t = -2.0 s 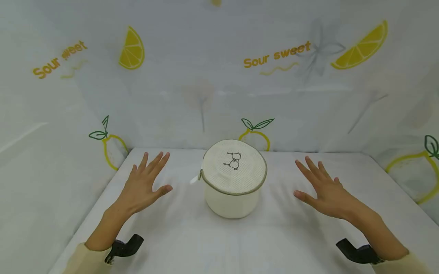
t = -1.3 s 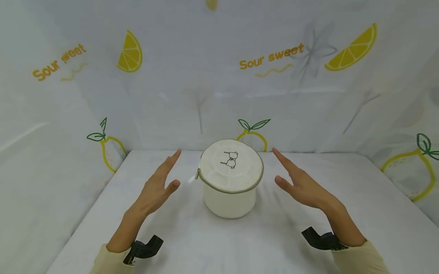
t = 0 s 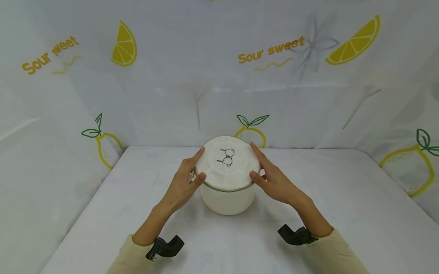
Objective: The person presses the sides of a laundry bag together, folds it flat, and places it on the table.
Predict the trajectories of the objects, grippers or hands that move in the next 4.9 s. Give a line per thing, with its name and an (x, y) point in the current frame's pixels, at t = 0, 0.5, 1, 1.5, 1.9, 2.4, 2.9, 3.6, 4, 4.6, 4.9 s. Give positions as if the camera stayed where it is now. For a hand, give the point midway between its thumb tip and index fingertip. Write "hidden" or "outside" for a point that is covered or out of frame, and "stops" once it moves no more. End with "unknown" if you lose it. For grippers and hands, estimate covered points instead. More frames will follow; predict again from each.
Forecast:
left hand: (210, 162) (216, 166) (216, 166) (216, 166) (215, 166) (215, 168) (219, 173) (220, 175) (222, 177) (220, 180) (222, 181)
right hand: (256, 159) (252, 162) (250, 162) (248, 164) unknown

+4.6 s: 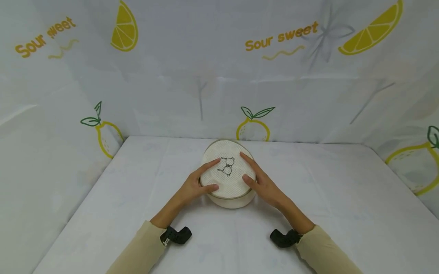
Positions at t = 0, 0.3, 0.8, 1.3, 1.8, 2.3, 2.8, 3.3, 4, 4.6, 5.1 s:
left hand: (223, 174) (225, 175) (226, 177) stops
right hand: (247, 166) (247, 165) (246, 166) (246, 167) (246, 167) (245, 169) (244, 170) (244, 171) stops

